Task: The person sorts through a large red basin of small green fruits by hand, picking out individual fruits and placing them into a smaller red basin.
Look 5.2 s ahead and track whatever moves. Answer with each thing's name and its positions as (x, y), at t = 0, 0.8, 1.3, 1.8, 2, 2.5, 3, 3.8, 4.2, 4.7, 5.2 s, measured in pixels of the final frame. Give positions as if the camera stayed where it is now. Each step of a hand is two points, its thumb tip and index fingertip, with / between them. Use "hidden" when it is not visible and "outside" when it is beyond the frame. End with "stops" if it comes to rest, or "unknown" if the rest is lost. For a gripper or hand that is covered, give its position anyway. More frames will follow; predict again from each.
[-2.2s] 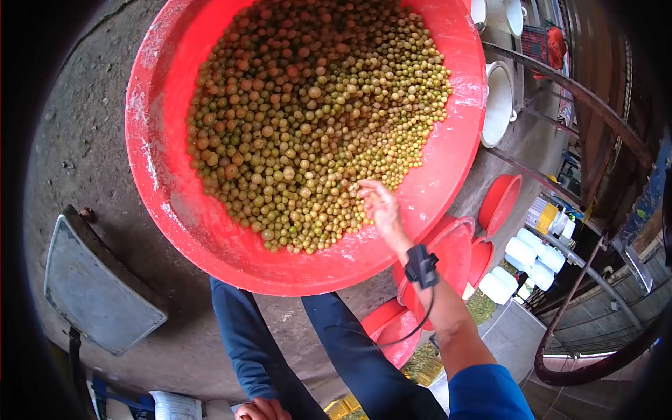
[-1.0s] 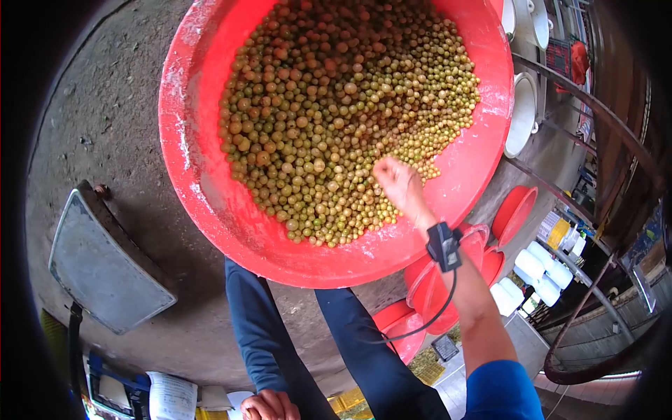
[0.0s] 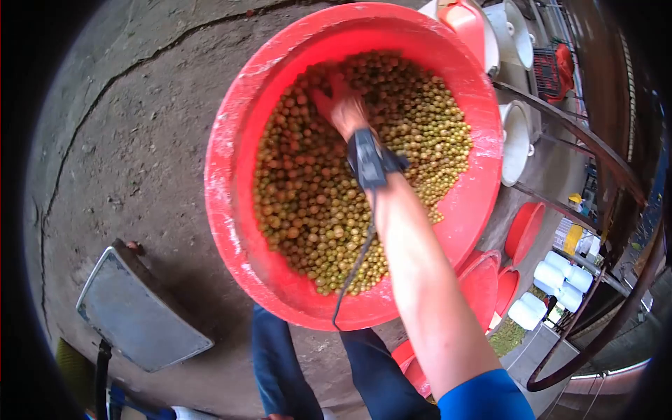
right hand: (317, 90)/(325, 76) outside (390, 122)/(396, 109) (299, 168)/(305, 149) (348, 246)/(339, 233) (310, 268)/(300, 252) (419, 247)/(409, 236) (416, 198)/(413, 177) (396, 264)/(391, 261) (388, 274)/(379, 253) (441, 239)/(446, 225)

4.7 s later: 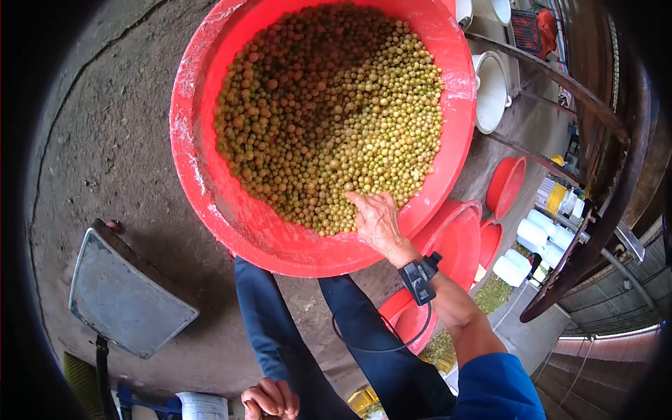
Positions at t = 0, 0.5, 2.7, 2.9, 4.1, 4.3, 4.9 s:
left hand: (239, 398)/(270, 414) (251, 401)/(279, 413) (321, 404)/(343, 407) (321, 407)/(342, 409) unknown
right hand: (361, 212)/(350, 189) (416, 179)/(420, 165) (428, 93)/(432, 92) (428, 101)/(432, 101) unknown

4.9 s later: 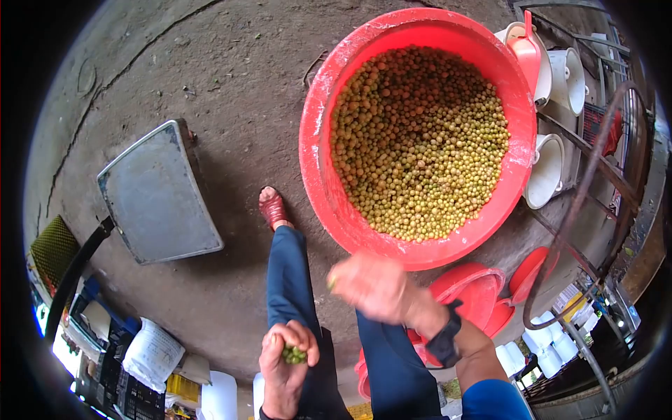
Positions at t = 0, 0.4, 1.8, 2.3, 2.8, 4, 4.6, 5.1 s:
handful of small green fruits: (294, 355) (266, 356) hidden hidden (261, 326) hidden hidden hidden
left hand: (270, 336)/(293, 346) (248, 333)/(268, 353) (248, 306)/(263, 334) (255, 308)/(272, 336) (246, 302)/(262, 329) (249, 307)/(265, 334) (277, 312)/(288, 337) (283, 316)/(294, 340)
right hand: (343, 285)/(339, 276) (325, 266)/(318, 256) (358, 108)/(363, 86) (445, 172)/(452, 162) (379, 164)/(383, 149) (425, 164)/(428, 156) (428, 162)/(429, 156) (454, 163)/(449, 163)

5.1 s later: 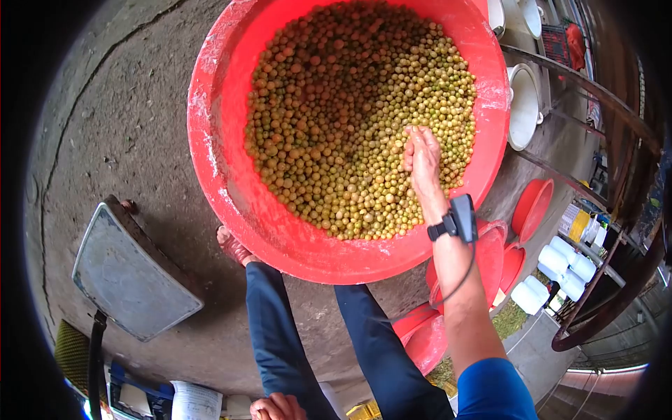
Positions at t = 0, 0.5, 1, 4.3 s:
left hand: (259, 412)/outside (249, 416)/outside (249, 405)/outside (237, 416)/outside
right hand: (416, 133)/(409, 135) (403, 132)/(403, 127) (418, 102)/(427, 96) (331, 170)/(323, 159)

